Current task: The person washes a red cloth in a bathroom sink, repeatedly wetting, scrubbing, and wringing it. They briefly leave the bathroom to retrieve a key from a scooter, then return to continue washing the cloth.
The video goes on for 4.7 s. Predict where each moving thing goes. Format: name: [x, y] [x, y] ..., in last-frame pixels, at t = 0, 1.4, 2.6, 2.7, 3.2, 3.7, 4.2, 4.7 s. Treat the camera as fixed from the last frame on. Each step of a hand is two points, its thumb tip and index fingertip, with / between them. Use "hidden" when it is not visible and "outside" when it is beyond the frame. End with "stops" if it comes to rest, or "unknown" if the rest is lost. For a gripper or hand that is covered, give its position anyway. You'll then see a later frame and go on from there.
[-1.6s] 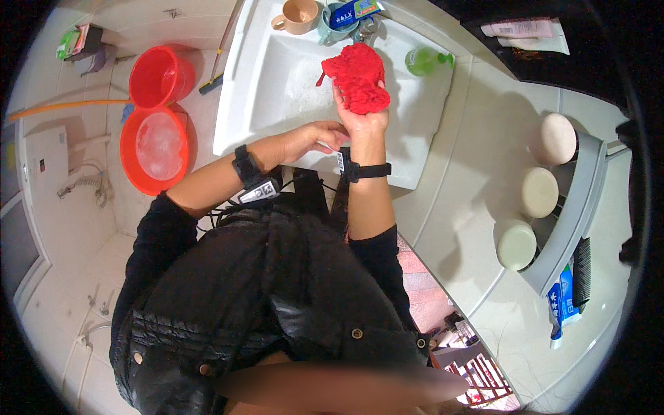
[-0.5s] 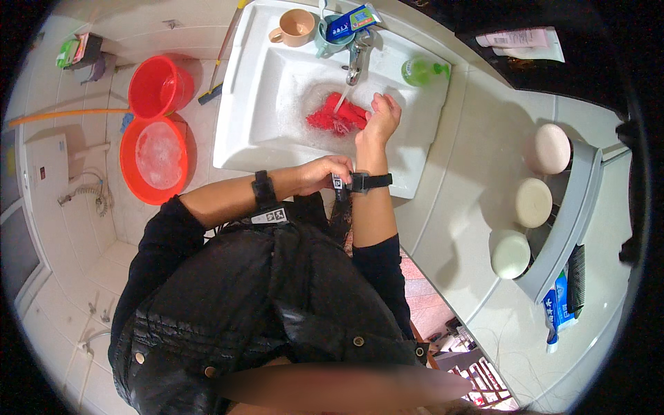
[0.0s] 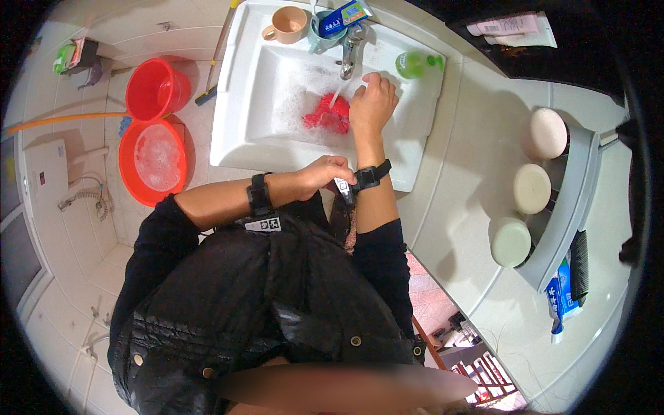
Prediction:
red cloth: [329, 114] [329, 114] [329, 114] [329, 114] [326, 111] [326, 117] [326, 117] [314, 115]
left hand: [354, 179]/[349, 179] [360, 162]/[375, 170] [357, 169]/[361, 171] [354, 167]/[355, 171] [301, 120]/[303, 123] [309, 117]/[312, 122] [312, 114]/[315, 121] [304, 115]/[306, 123]
right hand: [364, 88]/[367, 80] [380, 80]/[375, 79] [364, 90]/[362, 89] [358, 96]/[356, 95] [324, 125]/[336, 101] [343, 103]/[347, 87] [342, 89]/[346, 49] [322, 134]/[327, 109]

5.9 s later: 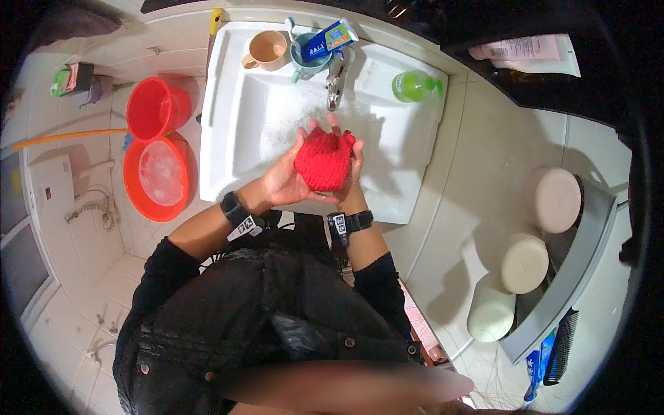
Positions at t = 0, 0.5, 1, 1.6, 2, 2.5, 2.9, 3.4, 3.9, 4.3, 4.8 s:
red cloth: [324, 160] [320, 160] [316, 156] [305, 144] [309, 170] [306, 163] [305, 161] [332, 185] [318, 167] [390, 82] [369, 73]
left hand: [308, 142]/[336, 150] [325, 180]/[331, 169] [310, 176]/[307, 136] [310, 146]/[306, 112] [311, 193]/[323, 183] [297, 200]/[308, 196] [294, 141]/[299, 140] [319, 149]/[344, 162] [301, 134]/[331, 152] [285, 146]/[301, 146] [268, 147]/[282, 147]
right hand: [354, 140]/[334, 124] [315, 136]/[323, 130] [312, 137]/[320, 137] [335, 132]/[322, 133] [316, 121]/[303, 134] [296, 131]/[295, 148] [350, 149]/[338, 138] [344, 110]/[320, 110] [312, 176]/[322, 146] [382, 80]/[405, 70] [356, 88]/[371, 66]

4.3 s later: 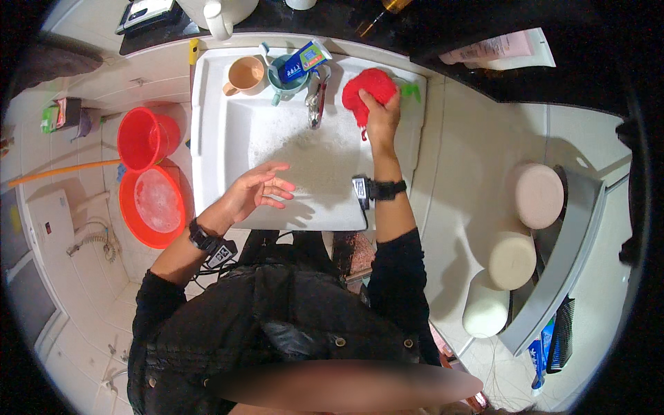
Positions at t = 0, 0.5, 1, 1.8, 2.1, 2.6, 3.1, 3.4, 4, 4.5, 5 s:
red cloth: [368, 93] [347, 86] [327, 158] [342, 163] [385, 157] [357, 187] [278, 188] [274, 155] [287, 153] [233, 130] [238, 178]
left hand: [273, 169]/[289, 166] [256, 172]/[270, 170] [242, 176]/[253, 172] [223, 182]/[233, 180] [228, 180]/[236, 180] [204, 186]/[214, 184] [189, 189]/[197, 186] [183, 194]/[191, 190] [182, 194]/[190, 191] [177, 199]/[185, 196] [185, 194]/[193, 191]
right hand: [360, 93]/[382, 79] [337, 102]/[350, 78] [328, 153]/[342, 129] [351, 177]/[347, 166] [390, 181]/[395, 158] [358, 208]/[365, 192] [273, 211]/[274, 191] [281, 161]/[284, 144] [287, 155]/[289, 137] [231, 154]/[223, 134] [251, 198]/[237, 199]

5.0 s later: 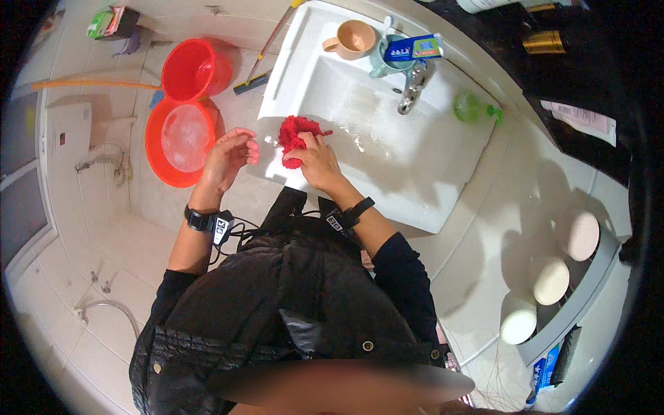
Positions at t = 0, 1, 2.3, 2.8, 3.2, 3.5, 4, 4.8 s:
red cloth: [298, 137] [376, 143] [412, 100] [377, 129] [378, 137] [436, 154] [457, 138] [437, 175]
left hand: [243, 135]/[252, 136] [280, 130]/[287, 131] [289, 126]/[297, 127] [279, 133]/[287, 134] [279, 139]/[288, 140] [297, 134]/[303, 136] [302, 136]/[308, 137] [286, 136]/[293, 136]
right hand: [306, 161]/[290, 158] [385, 138]/[386, 124] [406, 98]/[421, 86] [373, 154]/[382, 117] [376, 144]/[372, 132] [438, 164]/[443, 150] [442, 154]/[455, 134] [431, 186]/[442, 175]

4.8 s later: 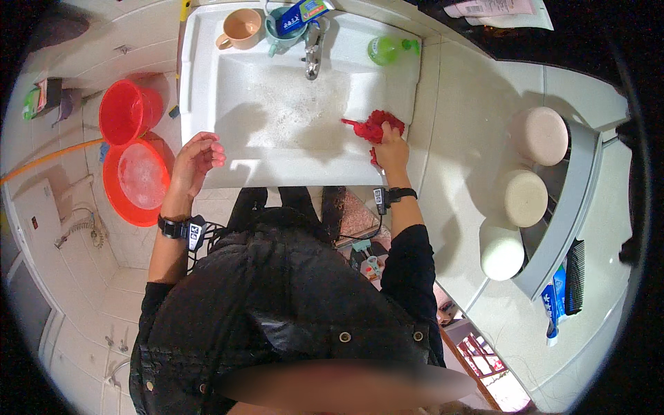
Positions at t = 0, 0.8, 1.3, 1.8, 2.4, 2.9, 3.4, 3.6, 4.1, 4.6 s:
red cloth: [378, 127] [319, 124] [301, 125] stops
left hand: [208, 140]/[216, 138] [199, 148]/[207, 146] [204, 151]/[211, 149] [216, 231]/[219, 229] [223, 239]/[230, 233] [219, 240]/[225, 231] [221, 232]/[229, 226] [216, 234]/[223, 225] [215, 234]/[219, 231] [265, 266]/[260, 259]
right hand: [377, 139]/[386, 125] [323, 144]/[326, 114] [301, 134]/[302, 108] [341, 216]/[341, 206] [326, 239]/[321, 225] [313, 238]/[307, 232] [294, 235]/[286, 223] [287, 235]/[279, 225] [294, 245]/[290, 240] [322, 279]/[317, 273]

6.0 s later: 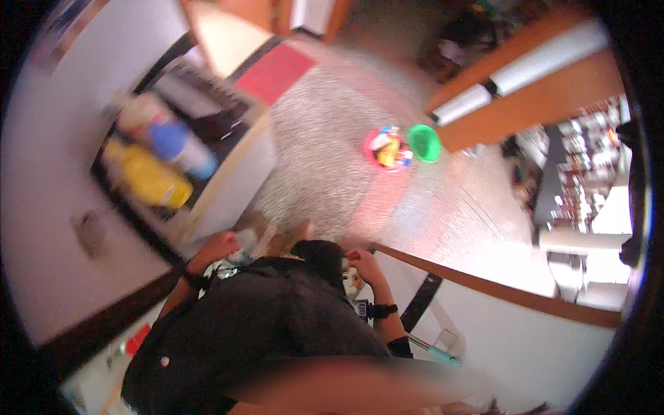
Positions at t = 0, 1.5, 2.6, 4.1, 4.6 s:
left hand: [239, 245]/[236, 249] [499, 176]/[497, 176] [531, 278]/[528, 278] [466, 414]/[465, 414] outside
right hand: [348, 262]/[347, 255] [500, 248]/[498, 248] [484, 324]/[483, 324] outside outside

